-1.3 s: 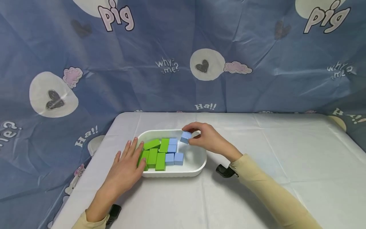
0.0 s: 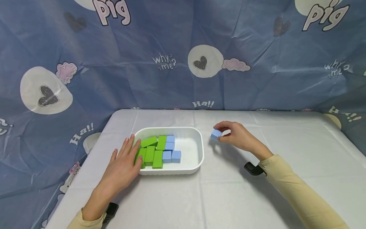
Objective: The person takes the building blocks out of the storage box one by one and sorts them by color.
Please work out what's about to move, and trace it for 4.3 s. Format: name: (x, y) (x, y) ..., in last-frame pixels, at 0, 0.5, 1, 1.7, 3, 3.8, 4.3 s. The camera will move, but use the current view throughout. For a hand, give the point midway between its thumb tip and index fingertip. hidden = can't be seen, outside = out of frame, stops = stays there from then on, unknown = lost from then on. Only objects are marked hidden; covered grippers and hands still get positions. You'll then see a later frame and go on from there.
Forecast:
right hand: (212, 134) (212, 141) (213, 139) (207, 134) (171, 156) (174, 158) (172, 156)

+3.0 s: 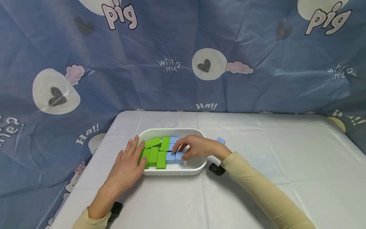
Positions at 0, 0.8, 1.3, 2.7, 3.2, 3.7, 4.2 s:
light blue cube block: (180, 158) (181, 159) (179, 157) (199, 134) (216, 133) (229, 136) (236, 143)
right hand: (175, 157) (178, 159) (176, 157) (196, 134) (213, 133) (225, 135) (232, 141)

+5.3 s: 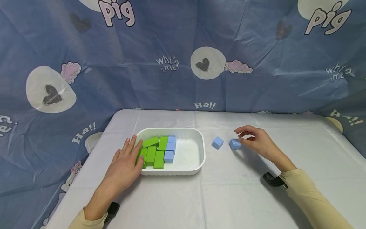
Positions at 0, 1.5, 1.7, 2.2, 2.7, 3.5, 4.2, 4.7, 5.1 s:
light blue cube block: (172, 139) (172, 139) (172, 139) (172, 140) (173, 148) (171, 146) (170, 141) (173, 134) (184, 132)
light blue cube block: (171, 147) (171, 147) (171, 147) (171, 147) (170, 155) stops
light blue cube block: (169, 157) (169, 157) (169, 157) (169, 157) (168, 164) stops
right hand: (233, 136) (173, 141) (171, 141) (171, 138) (170, 148) (166, 146) (166, 141) (169, 134) (180, 132)

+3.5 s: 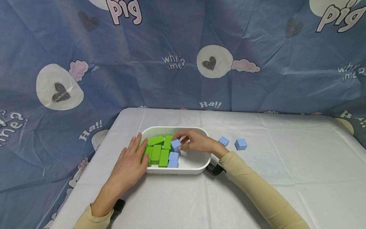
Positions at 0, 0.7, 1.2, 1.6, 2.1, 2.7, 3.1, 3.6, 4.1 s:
light blue cube block: (176, 145) (176, 140) (178, 133) (190, 132) (204, 129) (228, 130) (239, 130) (252, 135) (259, 142)
right hand: (172, 145) (171, 140) (175, 133) (186, 131) (201, 129) (225, 129) (235, 130) (249, 134) (255, 141)

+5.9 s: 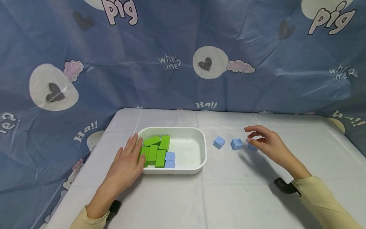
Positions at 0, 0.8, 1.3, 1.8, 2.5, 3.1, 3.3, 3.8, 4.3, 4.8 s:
light blue cube block: (170, 156) (170, 156) (170, 156) (170, 156) (170, 156) (172, 156) (172, 156) (169, 151) (172, 141) (174, 137)
right hand: (242, 135) (216, 132) (194, 138) (177, 144) (167, 155) (170, 158) (169, 158) (165, 151) (168, 142) (170, 137)

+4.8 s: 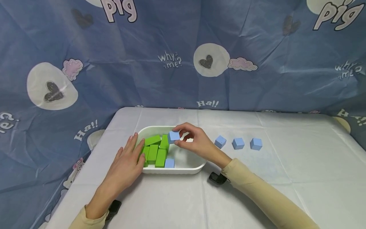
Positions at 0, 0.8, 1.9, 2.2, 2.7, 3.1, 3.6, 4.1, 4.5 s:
light blue cube block: (174, 137) (205, 133) (245, 128) (256, 130) (268, 133) (273, 139) (274, 145) stops
right hand: (170, 137) (203, 132) (243, 128) (254, 130) (265, 133) (270, 138) (270, 143) (273, 140) (267, 137)

